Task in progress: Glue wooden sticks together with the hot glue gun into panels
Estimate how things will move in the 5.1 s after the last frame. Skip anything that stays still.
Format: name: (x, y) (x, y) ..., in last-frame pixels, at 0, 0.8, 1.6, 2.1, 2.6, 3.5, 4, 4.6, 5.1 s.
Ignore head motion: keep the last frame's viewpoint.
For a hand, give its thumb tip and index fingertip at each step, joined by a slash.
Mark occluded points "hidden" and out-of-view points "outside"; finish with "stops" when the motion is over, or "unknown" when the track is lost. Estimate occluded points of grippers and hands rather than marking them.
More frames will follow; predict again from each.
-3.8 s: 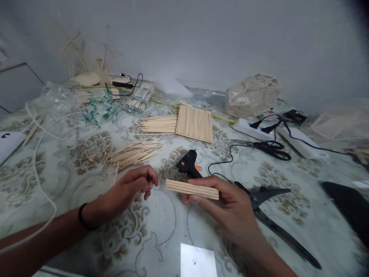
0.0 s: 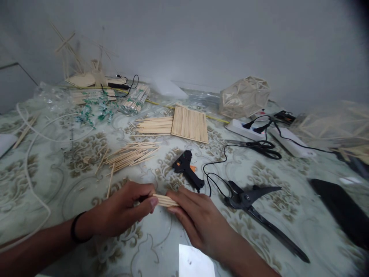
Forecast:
narrow panel of glued wooden sticks: (167, 201) (164, 201) (172, 204) (173, 204) (165, 207) (167, 202) (166, 202) (162, 208) (164, 201)
left hand: (158, 199)/(144, 215) (159, 198)/(148, 212) (151, 189)/(161, 192) (155, 200)/(158, 204) (163, 211)/(154, 224) (160, 203)/(148, 213) (160, 205)/(161, 209) (160, 210)/(151, 221) (162, 205)/(150, 216)
right hand: (171, 207)/(162, 199) (167, 205)/(158, 201) (170, 208)/(159, 198) (172, 208)/(161, 198) (159, 211)/(157, 203) (174, 197)/(185, 215) (173, 203)/(180, 216) (170, 215)/(180, 222) (171, 208)/(185, 221)

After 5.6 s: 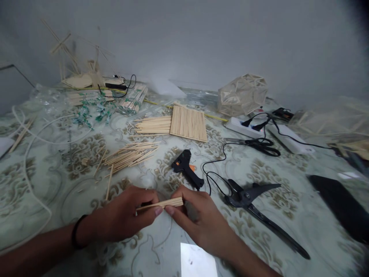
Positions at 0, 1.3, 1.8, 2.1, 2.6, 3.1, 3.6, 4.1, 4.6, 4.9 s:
narrow panel of glued wooden sticks: (161, 205) (156, 203) (161, 208) (159, 212) (159, 212) (158, 211) (160, 200) (161, 191) (154, 195) (157, 201)
left hand: (161, 207)/(148, 219) (153, 206)/(143, 216) (159, 212)/(145, 222) (159, 214)/(146, 227) (157, 217)/(140, 224) (158, 214)/(141, 224) (158, 209)/(147, 214) (152, 186)/(155, 196) (156, 190)/(156, 206) (160, 204)/(151, 219)
right hand: (166, 204)/(175, 214) (174, 202)/(163, 216) (164, 208)/(166, 222) (171, 212)/(158, 223) (157, 216)/(173, 224) (169, 212)/(174, 233) (180, 198)/(167, 200) (171, 204)/(171, 212) (165, 216)/(164, 221) (234, 193)/(228, 170)

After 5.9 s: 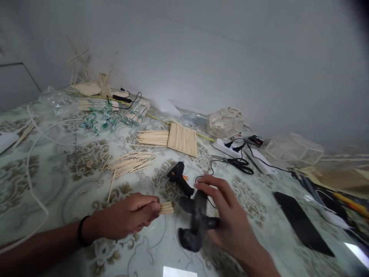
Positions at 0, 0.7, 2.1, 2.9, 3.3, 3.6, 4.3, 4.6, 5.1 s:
narrow panel of glued wooden sticks: (163, 208) (162, 209) (161, 200) (159, 205) (158, 200) (158, 196) (153, 182) (152, 188) (153, 189)
black cutting shears: (197, 219) (179, 208) (187, 195) (177, 206) (178, 209) (203, 185) (214, 176) stops
black hot glue gun: (178, 175) (178, 175) (178, 175) (178, 175) (178, 175) (178, 175) (178, 175) (178, 174) (193, 179)
left hand: (163, 204)/(147, 222) (164, 204)/(149, 223) (159, 198)/(159, 214) (157, 207)/(151, 219) (160, 211)/(150, 222) (159, 197)/(145, 209) (154, 183)/(154, 193) (157, 188)/(152, 194) (158, 189)/(154, 193)
right hand: (206, 207)/(198, 187) (185, 205)/(178, 186) (188, 200)/(184, 186) (183, 209)/(177, 191) (182, 203)/(180, 206) (196, 185)/(196, 188) (206, 170)/(215, 166) (178, 181)/(182, 177) (190, 185)/(191, 180)

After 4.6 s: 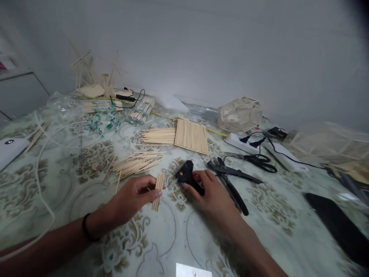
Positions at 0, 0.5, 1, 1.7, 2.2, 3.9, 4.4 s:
narrow panel of glued wooden sticks: (157, 192) (159, 192) (170, 220) (167, 189) (165, 187) (168, 189) (169, 190)
black hot glue gun: (187, 175) (204, 179) (200, 187) (216, 190) (197, 210) (200, 211) (201, 206)
left hand: (163, 191)/(158, 197) (164, 193)/(161, 196) (168, 224)/(174, 231) (168, 197)/(163, 199) (163, 193)/(166, 184) (165, 200)/(169, 181) (164, 201)/(169, 179)
right hand: (187, 182)/(191, 178) (201, 187)/(201, 181) (180, 197)/(182, 199) (197, 191)/(199, 200) (182, 223)/(181, 202) (184, 222)/(183, 199) (182, 214)/(180, 204)

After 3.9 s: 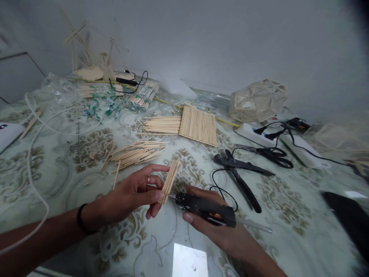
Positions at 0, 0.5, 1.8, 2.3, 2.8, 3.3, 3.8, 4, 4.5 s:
narrow panel of glued wooden sticks: (170, 182) (170, 183) (172, 185) (172, 187) (173, 190) (139, 137) (119, 123) stops
black hot glue gun: (205, 209) (208, 205) (214, 195) (217, 191) (216, 186) (200, 168) stops
left hand: (165, 194)/(171, 173) (164, 195)/(171, 171) (167, 198)/(173, 176) (168, 202)/(175, 177) (168, 204)/(175, 181) (140, 148)/(139, 133) (124, 133)/(119, 121) stops
right hand: (186, 216)/(185, 192) (184, 209)/(182, 197) (188, 194)/(187, 194) (190, 188)/(192, 183) (193, 184)/(195, 184) (205, 177)/(209, 166) (112, 198)/(114, 160) (109, 195)/(113, 162) (107, 200)/(111, 166)

